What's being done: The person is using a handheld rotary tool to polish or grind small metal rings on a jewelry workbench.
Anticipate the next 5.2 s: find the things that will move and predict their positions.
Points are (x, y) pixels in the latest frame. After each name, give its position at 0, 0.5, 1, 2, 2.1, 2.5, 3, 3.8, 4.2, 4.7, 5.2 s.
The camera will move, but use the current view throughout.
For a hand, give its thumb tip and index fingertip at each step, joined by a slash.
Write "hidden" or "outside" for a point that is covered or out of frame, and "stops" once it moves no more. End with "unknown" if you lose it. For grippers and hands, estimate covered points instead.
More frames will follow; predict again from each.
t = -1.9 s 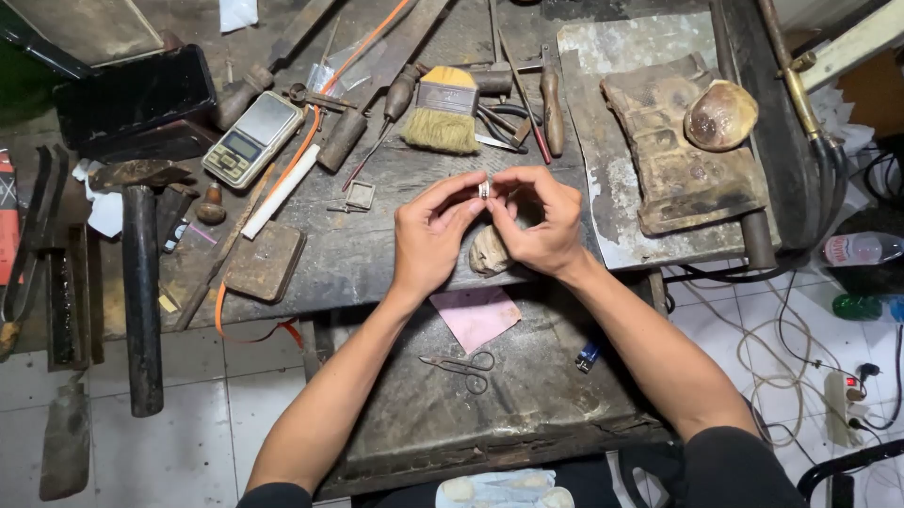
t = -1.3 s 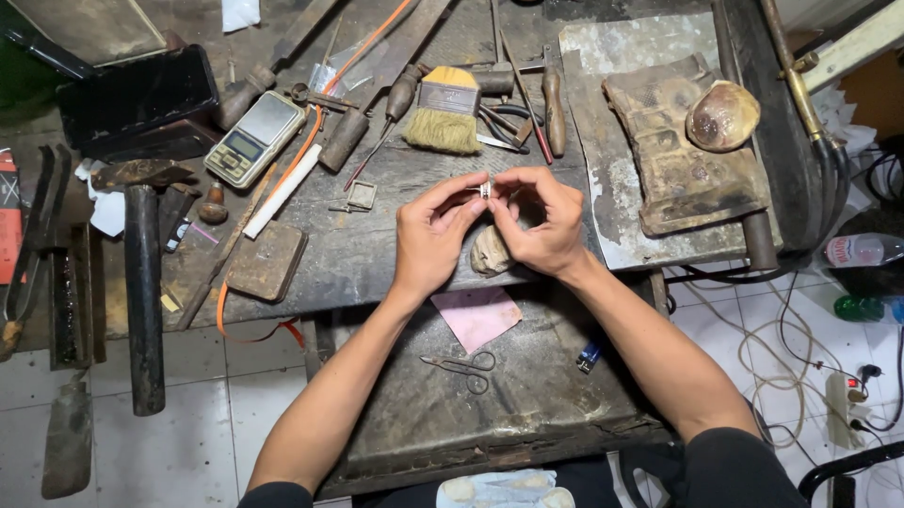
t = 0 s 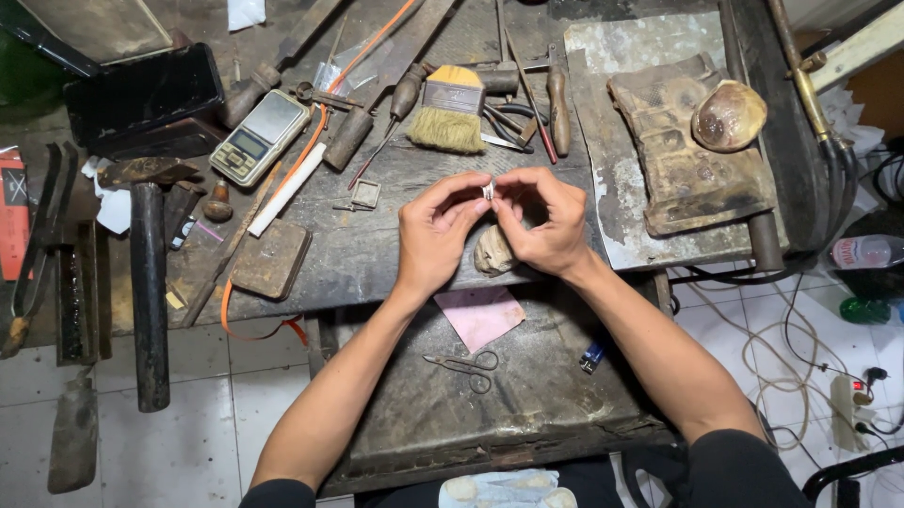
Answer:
left hand: (489, 202)/(488, 178) (490, 201)/(489, 176) (486, 201)/(483, 177) (483, 196)/(482, 171) (483, 194)/(481, 170) (483, 192)/(483, 172) (477, 190)/(490, 188) (486, 200)/(467, 165) (491, 202)/(471, 166) (493, 208)/(473, 169) (495, 210)/(477, 170)
right hand: (498, 196)/(501, 183) (497, 195)/(494, 179) (498, 205)/(495, 167) (506, 212)/(504, 165) (505, 210)/(504, 163) (507, 211)/(500, 169) (511, 210)/(499, 176) (506, 202)/(503, 168) (506, 200)/(501, 168) (497, 210)/(498, 167) (495, 210)/(501, 170)

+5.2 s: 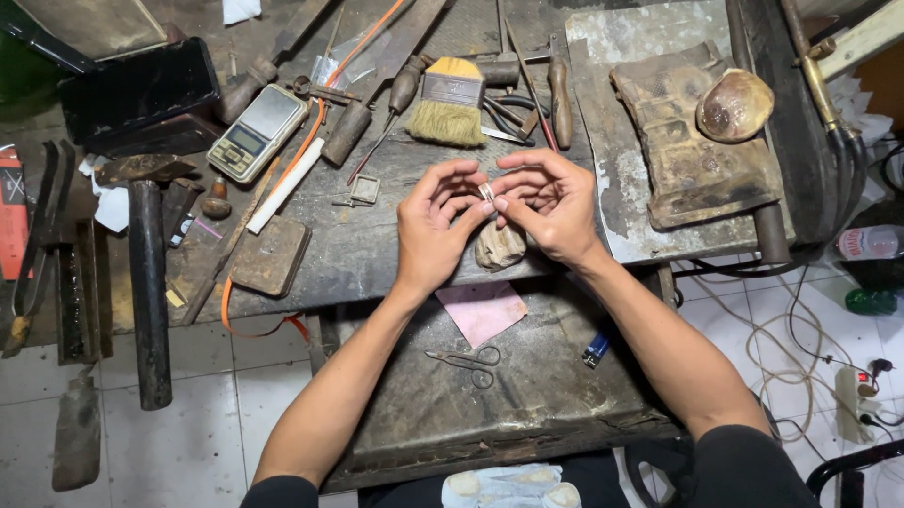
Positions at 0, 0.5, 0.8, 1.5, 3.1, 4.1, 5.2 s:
small silver ring: (486, 192) (482, 193) (479, 197) (475, 176) (479, 194) (475, 196) (470, 196)
silver rotary tool handpiece: hidden hidden hidden hidden hidden outside (544, 210)
left hand: (495, 203)/(476, 163) (495, 199)/(485, 179) (492, 200)/(480, 187) (483, 188)/(481, 173) (479, 203)/(482, 180) (471, 198)/(469, 187) (487, 235)/(485, 214)
right hand: (495, 203)/(500, 163) (497, 197)/(502, 163) (496, 200)/(500, 166) (495, 199)/(500, 165) outside outside (586, 207)/(599, 172)

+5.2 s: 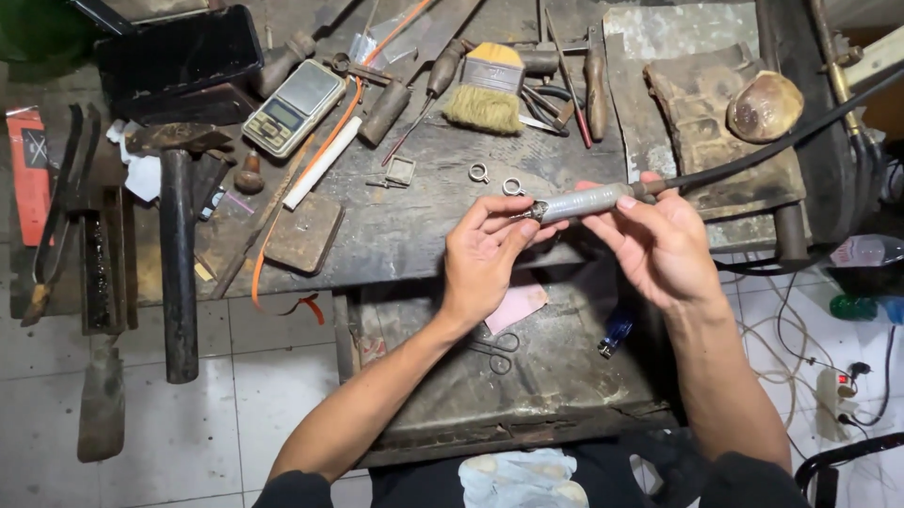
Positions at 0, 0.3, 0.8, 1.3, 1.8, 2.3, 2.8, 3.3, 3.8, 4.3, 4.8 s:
silver rotary tool handpiece: (586, 202) (569, 197) (550, 206) (561, 204) (569, 212) (564, 212) (557, 204) (567, 202) (567, 203) (568, 203) hidden
wide yellow paintbrush: (487, 90) (487, 90) (487, 90) (479, 64) (497, 45) (510, 39) stops
small metal chuck key: hidden hidden hidden hidden hidden hidden hidden hidden (527, 158) (528, 155) (529, 203)
left hand: (533, 223)/(529, 203) (510, 216)/(508, 227) (498, 214)/(493, 225) (521, 226)/(491, 208) (522, 231)/(503, 238) (519, 223)/(507, 230) (528, 222)/(518, 194) (529, 224)/(520, 207) (528, 223)/(519, 207) (521, 218)/(521, 206) (520, 215)/(518, 212)
right hand: (625, 202)/(639, 168) (619, 201)/(619, 206) (526, 135)/(535, 113) (490, 82)/(485, 58) (502, 54)/(516, 33) (501, 117)/(508, 110) (529, 141)/(570, 163) (535, 93)/(549, 131) (543, 126)/(555, 116) (537, 167)/(538, 156) (543, 190)/(535, 190)

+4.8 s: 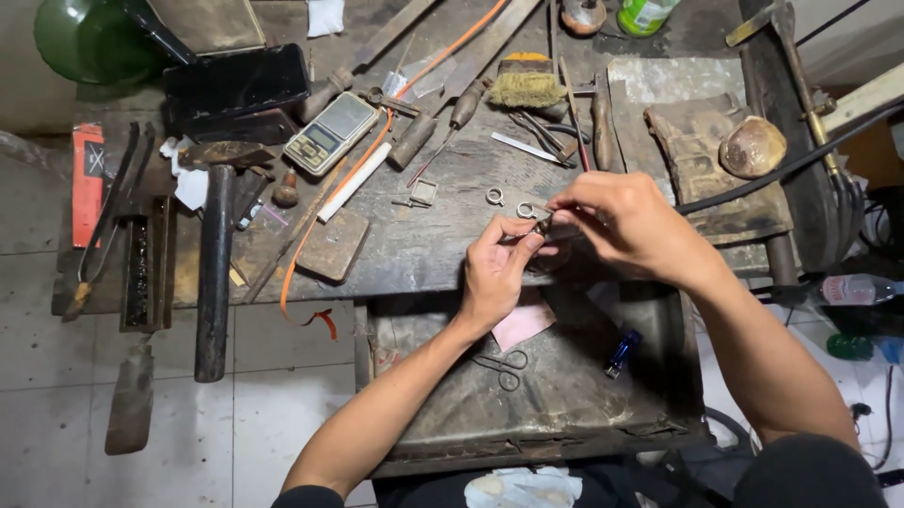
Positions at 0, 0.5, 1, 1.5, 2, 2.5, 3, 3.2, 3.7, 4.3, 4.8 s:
silver rotary tool handpiece: hidden hidden hidden hidden hidden (570, 216) (582, 216) (580, 218) (595, 218) stops
small metal chuck key: (545, 222) (542, 218) (535, 220) (530, 213) (532, 201) hidden hidden hidden hidden (557, 197) (557, 197)
small hinged metal tin: (333, 244) (333, 244) (333, 244) (333, 244) (333, 244) (333, 244) (333, 244) (333, 244) (333, 244) (379, 254) (374, 258)
left hand: (534, 235)/(532, 233) (536, 235)/(530, 233) (529, 232)/(524, 232) (519, 221)/(519, 223) (514, 219)/(514, 223) (483, 203)/(484, 211) (344, 166)/(349, 162) (389, 202)/(389, 193) (488, 278)/(487, 280) (408, 269)/(362, 230) (407, 278)/(355, 226)
right hand: (558, 211)/(551, 211) (556, 218)/(552, 218) (546, 219)/(553, 227) (541, 221)/(527, 210) (556, 213)/(533, 218) (570, 224)/(543, 200) (574, 218)/(554, 202) (593, 212)/(565, 189) (488, 291)/(485, 277) (510, 282)/(501, 273) (512, 282)/(506, 273)

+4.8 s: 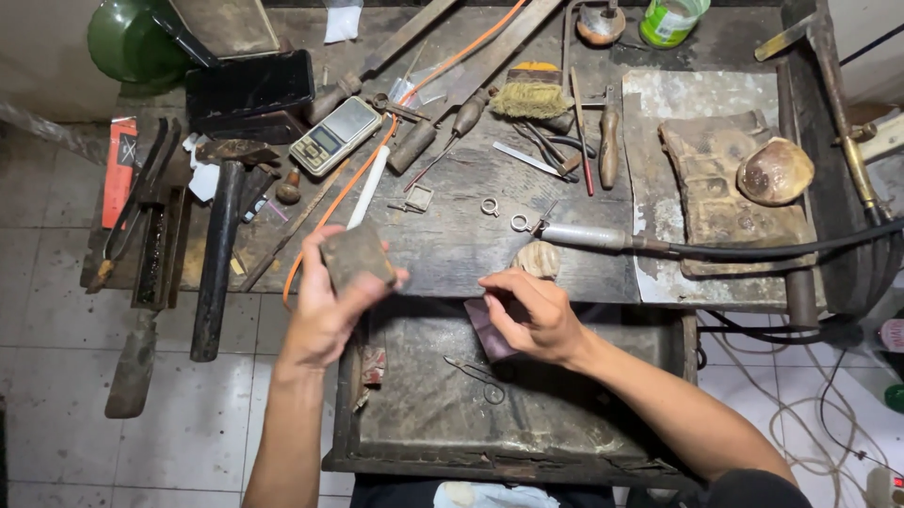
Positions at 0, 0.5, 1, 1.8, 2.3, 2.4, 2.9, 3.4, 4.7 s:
small hinged metal tin: (357, 260) (410, 257) (411, 268) (408, 260) (411, 257) (414, 262) (406, 255) stops
left hand: (379, 283)/(338, 228) (423, 296)/(405, 238) (417, 318)/(405, 264) (407, 292)/(438, 273) (414, 289)/(433, 250) (418, 305)/(431, 229) (359, 207)/(346, 170) (372, 259)/(393, 251) (374, 244)/(392, 246)
right hand: (488, 295)/(481, 286) (484, 299)/(476, 292) (484, 299)/(476, 290) (488, 298)/(480, 291) (484, 302)/(475, 293) (484, 301)/(475, 292) (426, 285)/(413, 270) (470, 301)/(461, 303) (476, 303)/(467, 304)

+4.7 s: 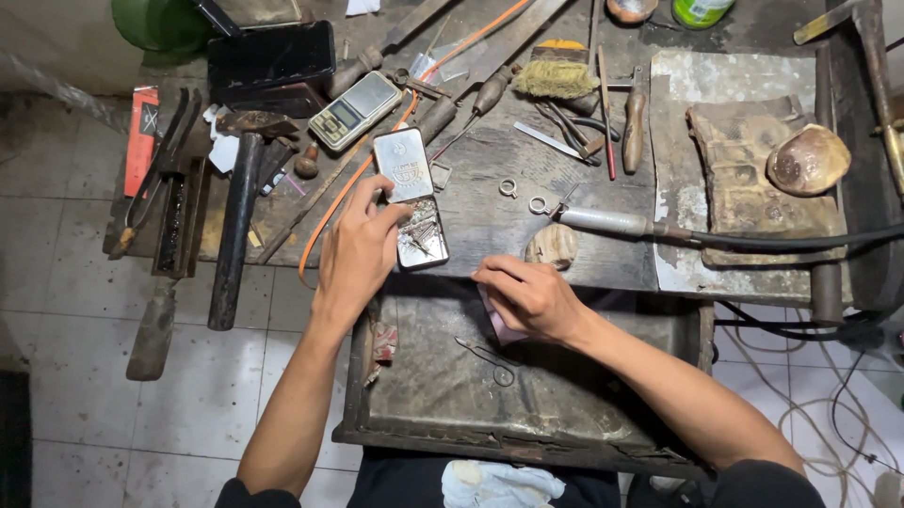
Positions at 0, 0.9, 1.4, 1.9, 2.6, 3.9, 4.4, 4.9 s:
thin metal rotary bit: hidden hidden hidden (412, 232) (415, 227) (468, 274) (475, 271) (481, 259)
left hand: (389, 218)/(407, 221) (406, 220)/(402, 220) (394, 210)/(392, 211) (404, 228)/(402, 226) (408, 230)/(410, 232) (477, 279)/(467, 289) (403, 171)/(399, 155) (391, 136)/(385, 134)
right hand: (489, 283)/(480, 282) (488, 283)/(479, 282) (486, 283)/(479, 283) (486, 282)/(479, 282) (486, 284)/(479, 282) (478, 287)/(470, 272) (490, 275)/(483, 274) (497, 276)/(489, 261)

